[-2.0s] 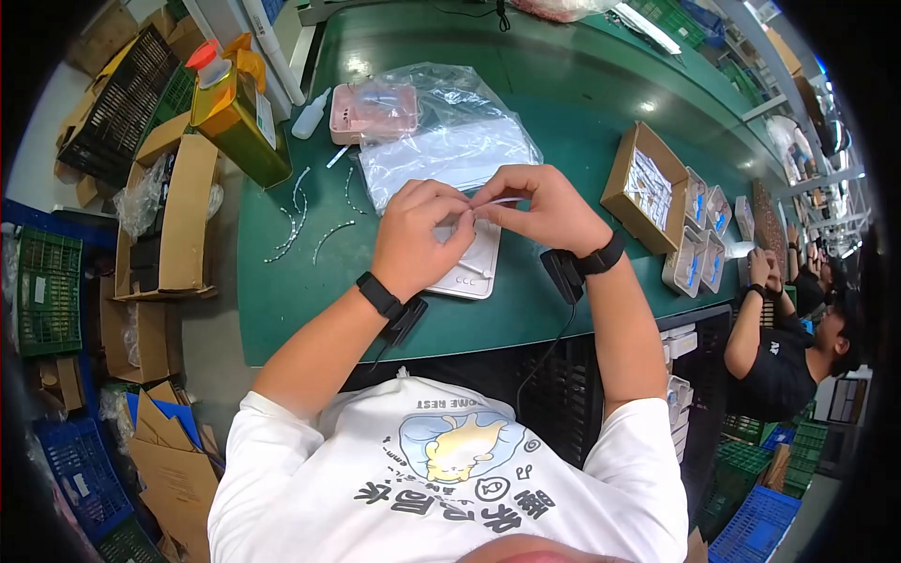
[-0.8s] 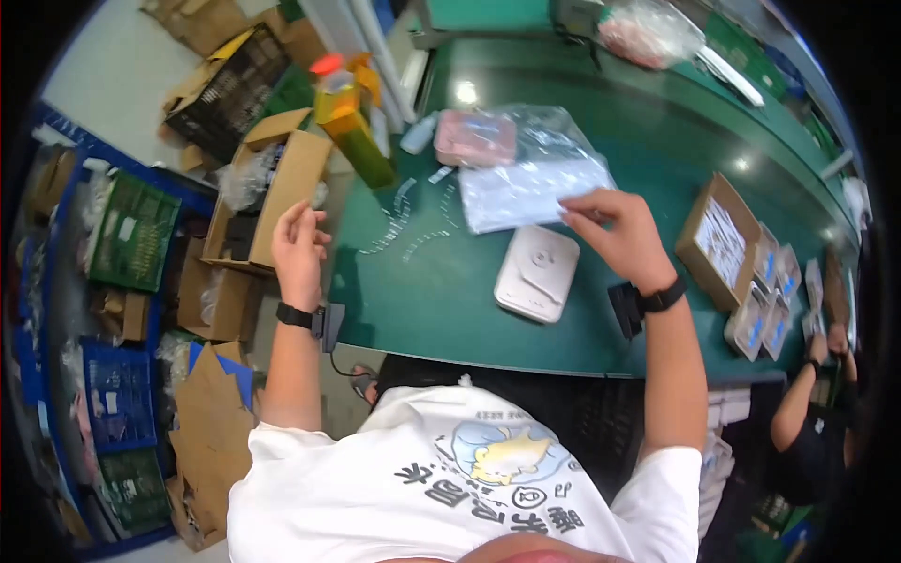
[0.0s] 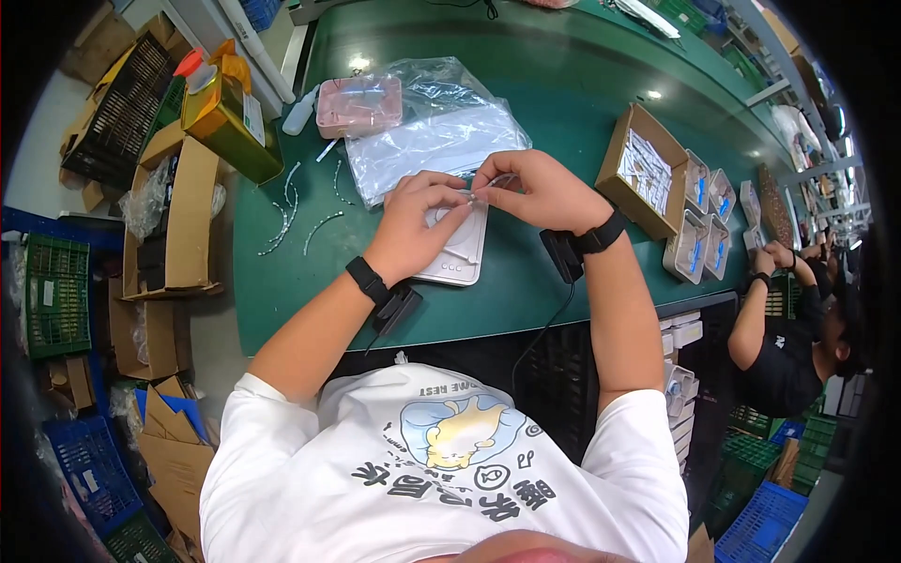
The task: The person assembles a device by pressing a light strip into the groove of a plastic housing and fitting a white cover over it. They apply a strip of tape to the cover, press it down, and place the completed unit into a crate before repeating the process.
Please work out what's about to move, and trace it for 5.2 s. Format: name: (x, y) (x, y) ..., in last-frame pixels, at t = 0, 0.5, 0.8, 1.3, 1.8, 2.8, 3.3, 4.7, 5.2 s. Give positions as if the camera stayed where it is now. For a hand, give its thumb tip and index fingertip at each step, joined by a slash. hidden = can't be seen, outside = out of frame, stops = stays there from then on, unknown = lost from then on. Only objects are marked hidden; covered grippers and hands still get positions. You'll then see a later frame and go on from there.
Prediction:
white plastic housing: (455, 245) (455, 245) (455, 245) (455, 245) (455, 245) (455, 245) (455, 245) (461, 256) (476, 269)
left hand: (464, 213)/(464, 205) (467, 214)/(466, 209) (469, 216)/(468, 209) (470, 210)/(471, 206) (465, 206)/(462, 206) (463, 207)/(459, 204) (462, 206)/(457, 201) (426, 264)/(450, 179) (439, 271)/(465, 192)
right hand: (481, 197)/(479, 192) (487, 203)/(486, 197) (490, 201)/(488, 195) (483, 202)/(482, 200) (478, 191)/(481, 195) (477, 189)/(482, 193) (474, 190)/(482, 199) (445, 190)/(445, 184) (465, 218)/(468, 215)

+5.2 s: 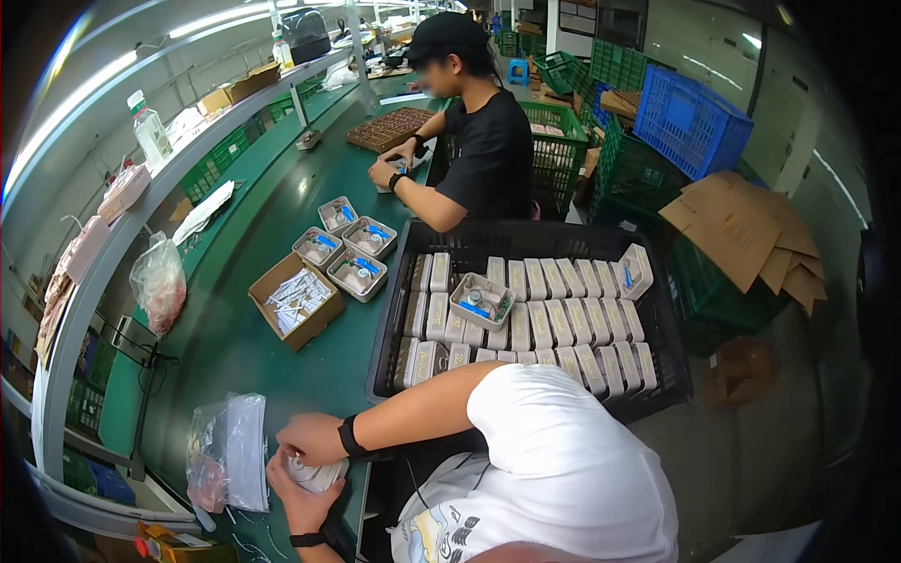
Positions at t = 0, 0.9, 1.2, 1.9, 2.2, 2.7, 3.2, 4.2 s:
white plastic housing: (315, 470) (305, 464) (303, 464) (303, 463) (301, 463) (298, 463) (299, 468) (301, 475)
left hand: (337, 484)/(281, 450) (350, 471)/(286, 444) stops
right hand: (299, 456)/(297, 454) (308, 446)/(302, 436) (310, 448)/(303, 439) (312, 446)/(303, 440) (309, 445)/(298, 439) (306, 445)/(280, 436) (319, 445)/(290, 446) (316, 474)/(315, 465)

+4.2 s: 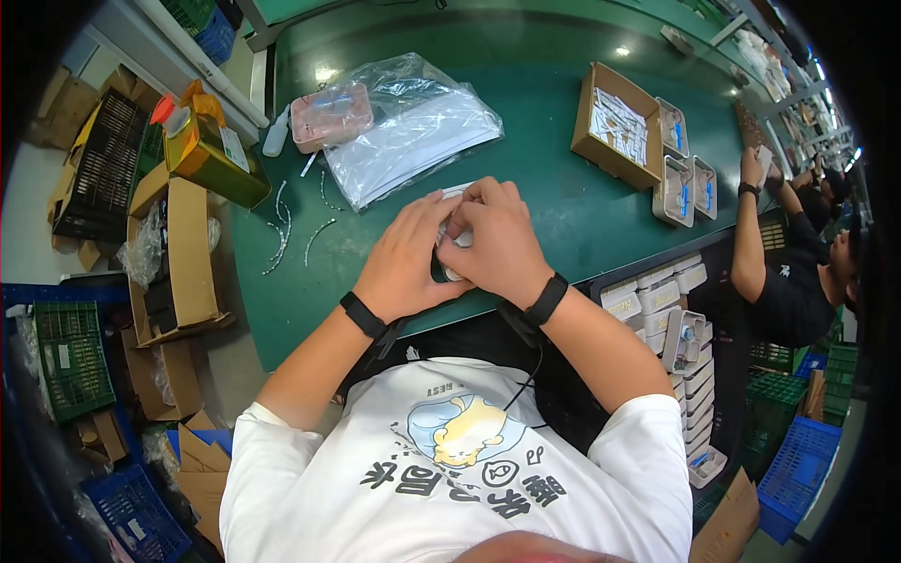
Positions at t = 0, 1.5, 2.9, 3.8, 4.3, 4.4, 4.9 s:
white plastic housing: (453, 236) (455, 236) (489, 189) (691, 135) (702, 146) stops
left hand: (468, 280)/(458, 196) (446, 255)/(442, 247) (376, 237)/(411, 242) (427, 311)/(426, 299) (483, 287)/(482, 281) (530, 290)/(528, 284) (542, 270)/(531, 269)
right hand: (449, 240)/(460, 233) (468, 249)/(479, 238) (498, 223)/(519, 138) (680, 132)/(703, 145) (750, 209)/(719, 242) (787, 292)/(756, 315) (697, 470)/(706, 486)

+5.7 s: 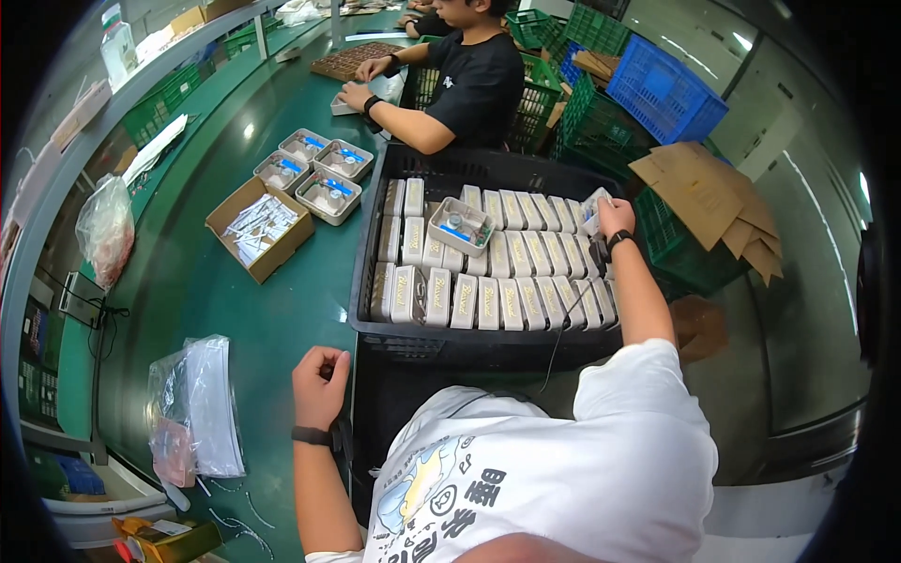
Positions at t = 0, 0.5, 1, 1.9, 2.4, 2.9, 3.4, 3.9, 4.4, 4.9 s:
white plastic housing: (597, 211) (491, 188) (481, 200) (480, 201) (465, 196) (461, 197) (488, 203) (503, 207) (519, 187) (240, 312)
white plastic housing: (462, 227) (462, 227) (462, 227) (462, 227) (456, 240) (468, 237) (494, 233) (494, 249) (515, 231) (290, 372)
left hand: (343, 356)/(339, 362) (347, 356)/(343, 363) (347, 359)/(343, 363) (350, 355)/(345, 362) (350, 355)/(345, 360) (352, 354)/(346, 358) (350, 355)/(345, 361) (348, 357)/(343, 364) (351, 354)/(346, 360) (237, 386)/(261, 359)
right hand: (597, 202)/(604, 205) (519, 183)/(513, 189) (491, 198)/(493, 189) (472, 222)/(476, 214) (455, 225)/(443, 211) (465, 213)/(457, 203) (500, 206)/(498, 193) (497, 225)/(495, 213) (518, 205)/(523, 201) (268, 342)/(265, 328)

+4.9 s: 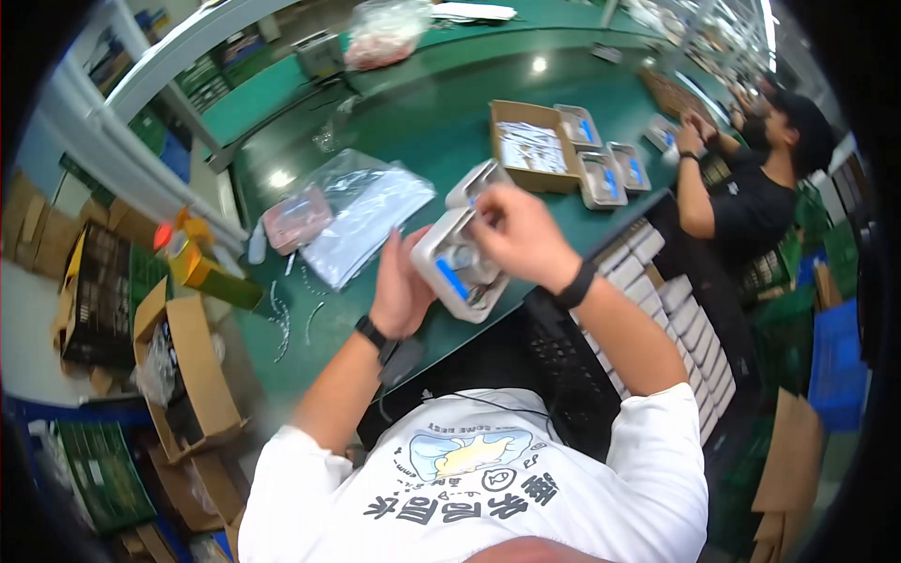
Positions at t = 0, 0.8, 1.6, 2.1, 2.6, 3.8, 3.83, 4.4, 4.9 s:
white plastic housing: (480, 189) (415, 275) (428, 295) (400, 300) (407, 277) (407, 277) (407, 277) (407, 277) (408, 285)
white plastic housing: (460, 265) (359, 332) (347, 356) (335, 333) (335, 333) (335, 333) (335, 333) (335, 333) (345, 321)
left hand: (408, 232)/(442, 234) (352, 329)/(327, 299) (352, 397)/(311, 337) (364, 363)/(332, 305) (397, 340)/(365, 280) (421, 265)/(419, 246) (420, 269)/(420, 252) (414, 290)/(413, 276) (357, 304)/(331, 284)
right hand: (469, 229)/(477, 217) (424, 303)/(412, 245) (436, 261)/(434, 245) (418, 252)/(417, 229) (504, 149)/(514, 151) (440, 264)/(427, 242) (440, 266)/(426, 244) (433, 293)/(423, 278) (433, 304)/(410, 263)

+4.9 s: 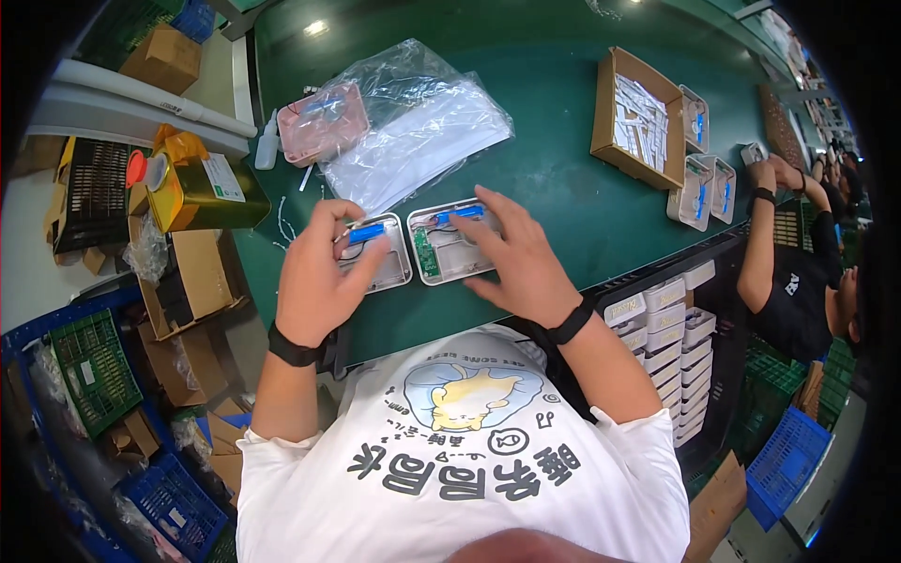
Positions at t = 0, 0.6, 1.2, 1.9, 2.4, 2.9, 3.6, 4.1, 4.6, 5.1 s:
white plastic housing: (455, 241) (490, 225) (470, 265) (433, 265) stops
white plastic housing: (369, 255) (388, 268) (367, 280) (364, 284) (352, 286) stops
thin white strip: hidden hidden hidden hidden (436, 313) (454, 263) (444, 291) (480, 245) (483, 234) (484, 243)
left hand: (389, 255)/(361, 218) (355, 248)/(393, 254) (333, 282)/(348, 295) (344, 287)/(327, 305) (443, 331)/(444, 303) (290, 256)/(284, 257) (440, 274)/(441, 252) (415, 263)/(412, 261) (442, 240)/(430, 238) (454, 250)/(445, 247)
right hand: (476, 268)/(465, 218) (508, 220)/(511, 218) (477, 258)/(451, 217) (463, 299)/(413, 244) (446, 313)/(432, 296) (474, 256)/(472, 240) (451, 276)/(445, 261) (488, 227)/(487, 220) (475, 239)/(474, 230) (477, 246)/(474, 238)

